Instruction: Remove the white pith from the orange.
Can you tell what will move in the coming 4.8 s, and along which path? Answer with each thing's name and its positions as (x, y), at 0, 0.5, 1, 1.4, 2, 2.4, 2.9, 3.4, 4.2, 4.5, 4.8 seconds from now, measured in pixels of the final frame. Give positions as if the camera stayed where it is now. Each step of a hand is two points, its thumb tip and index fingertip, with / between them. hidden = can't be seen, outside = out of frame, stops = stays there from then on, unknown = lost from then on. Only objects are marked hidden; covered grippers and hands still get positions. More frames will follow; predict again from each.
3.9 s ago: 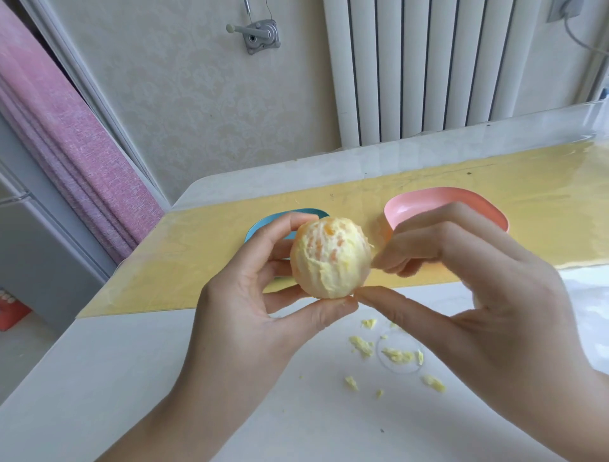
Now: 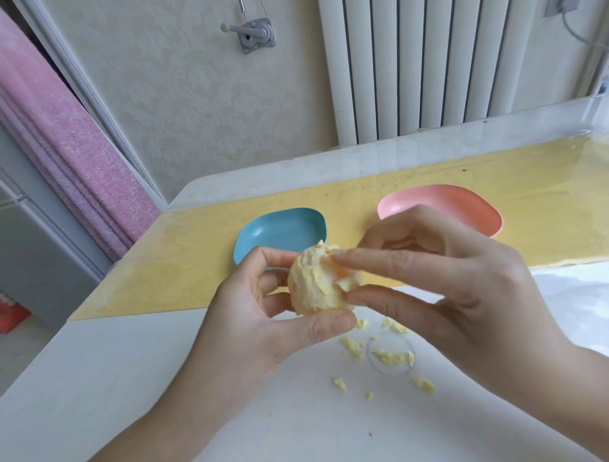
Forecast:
peeled orange: (323, 280) (341, 293) (307, 261) (299, 253) (314, 274) (326, 284) (332, 287) (324, 279) (335, 290) (337, 293) (328, 292)
left hand: (353, 338)/(321, 273) (339, 286)/(355, 284) (286, 246)/(328, 243) (297, 255)/(322, 240) (323, 287)/(342, 259) (339, 300)/(355, 272) (344, 312)/(360, 277) (326, 283)/(359, 255) (343, 314)/(363, 279) (339, 306)/(366, 271) (326, 299)/(361, 261)

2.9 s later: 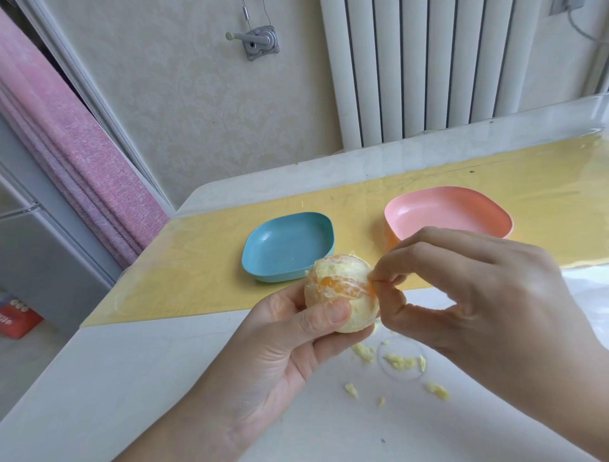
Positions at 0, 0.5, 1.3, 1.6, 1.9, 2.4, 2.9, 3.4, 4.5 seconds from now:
peeled orange: (343, 292) (335, 284) (345, 295) (348, 299) (339, 297) (324, 283) (324, 285) (332, 285) (335, 284)
left hand: (357, 318)/(371, 282) (337, 288)/(369, 260) (355, 320)/(373, 284) (351, 312)/(377, 276) (337, 305)/(370, 266) (309, 290)/(353, 262) (307, 302)/(346, 248) (320, 318)/(346, 244) (355, 331)/(344, 236)
right hand: (382, 278)/(385, 283) (371, 285)/(362, 263) (380, 278)/(383, 282) (381, 282)/(386, 296) (375, 247)/(380, 268) (374, 291)/(374, 288) (365, 281)/(356, 274) (356, 303)/(350, 277) (373, 304)/(391, 312)

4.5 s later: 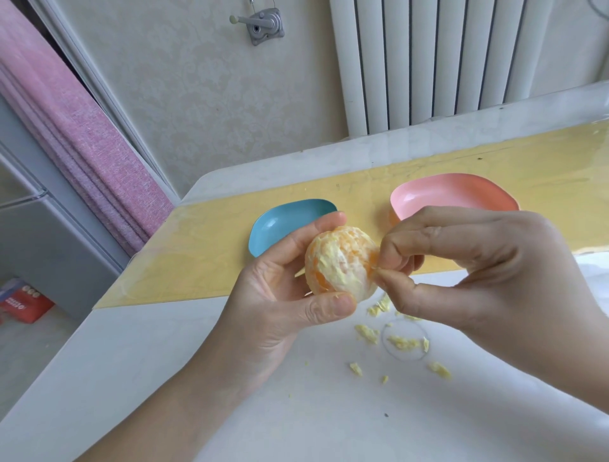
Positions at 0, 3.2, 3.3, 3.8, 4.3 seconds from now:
peeled orange: (342, 264) (329, 256) (323, 251) stops
left hand: (361, 308)/(351, 218) (317, 246)/(346, 234) (313, 241)/(342, 228) (321, 248)/(341, 232) (321, 249)/(343, 233)
right hand: (378, 284)/(396, 290) (374, 287)/(358, 291) (373, 288)/(353, 290) (375, 301)/(399, 290) (366, 291)/(377, 312)

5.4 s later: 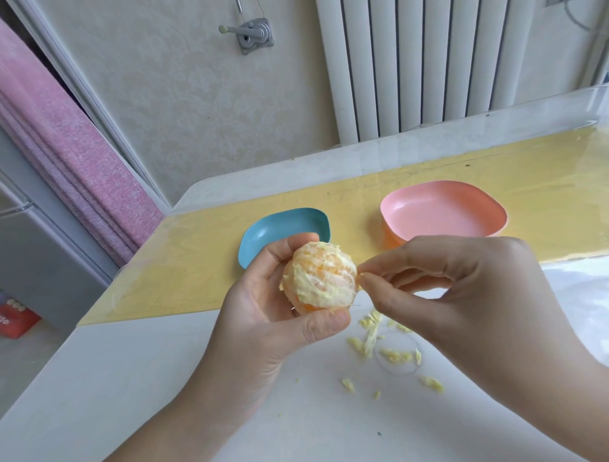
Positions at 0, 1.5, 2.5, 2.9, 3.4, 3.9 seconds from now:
peeled orange: (321, 278) (318, 277) (328, 280) (318, 268) (331, 278) (330, 291)
left hand: (344, 331)/(325, 246) (354, 338)/(330, 235) (344, 323)/(338, 235) (308, 260)/(337, 249) (333, 287)/(352, 263) (343, 312)/(341, 276)
right hand: (366, 293)/(353, 295) (369, 276)/(364, 281) (376, 270)/(382, 271) (387, 256)/(361, 253) (372, 265)/(354, 254) (364, 286)/(360, 287)

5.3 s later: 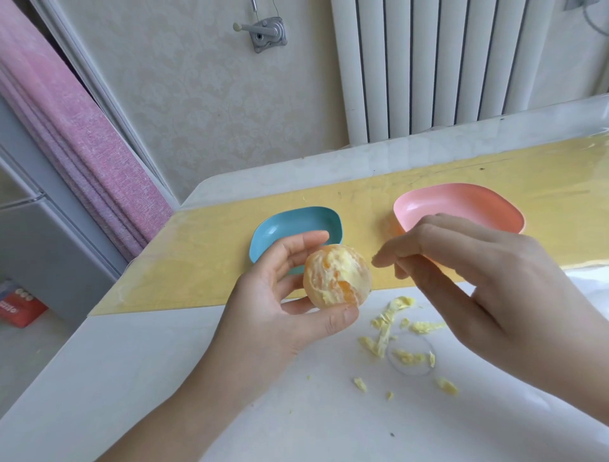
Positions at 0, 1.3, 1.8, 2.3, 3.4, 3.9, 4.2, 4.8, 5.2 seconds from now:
peeled orange: (337, 277) (343, 284) (342, 283) (343, 288) (344, 288) (347, 293) (353, 295) (359, 297) (352, 291)
left hand: (366, 325)/(340, 239) (355, 319)/(363, 248) (365, 325)/(356, 239) (363, 327)/(364, 249) (363, 338)/(365, 249) (356, 330)/(367, 250) (365, 340)/(373, 255) (378, 359)/(369, 259) (370, 348)/(360, 255)
right hand: (410, 257)/(378, 262) (375, 298)/(379, 301) (380, 289)/(404, 295) (373, 291)/(402, 292) (375, 292)/(369, 283) (384, 301)/(386, 301) (390, 304)/(390, 302) (390, 301)/(397, 299) (379, 300)/(360, 267)

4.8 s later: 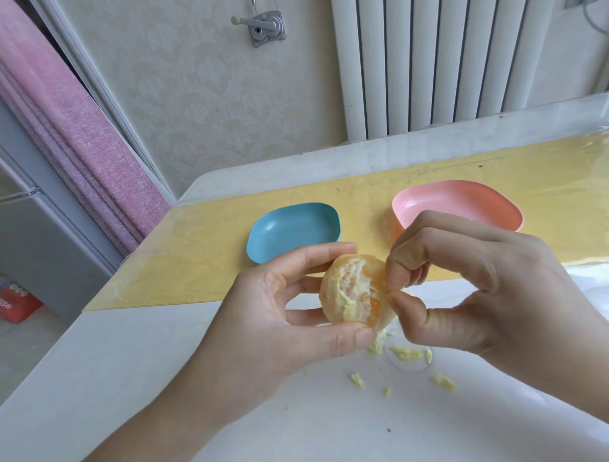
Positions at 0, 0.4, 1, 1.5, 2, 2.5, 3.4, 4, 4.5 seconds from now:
peeled orange: (358, 292) (351, 286) (352, 289) (335, 283) (321, 255) (326, 259) (334, 264) (343, 273) hidden
left hand: (376, 355)/(367, 254) (368, 343)/(359, 250) (377, 345)/(360, 253) (377, 326)/(348, 253) (343, 300)/(324, 226) (342, 302)/(328, 229) (349, 315)/(336, 233) (364, 325)/(359, 236) unknown
right hand: (388, 296)/(396, 294) (378, 294)/(358, 261) (381, 270)/(374, 276) (368, 294)/(363, 304) (376, 285)/(406, 301) (380, 316)/(387, 310) (380, 275)/(368, 259) (373, 288)/(378, 281) unknown

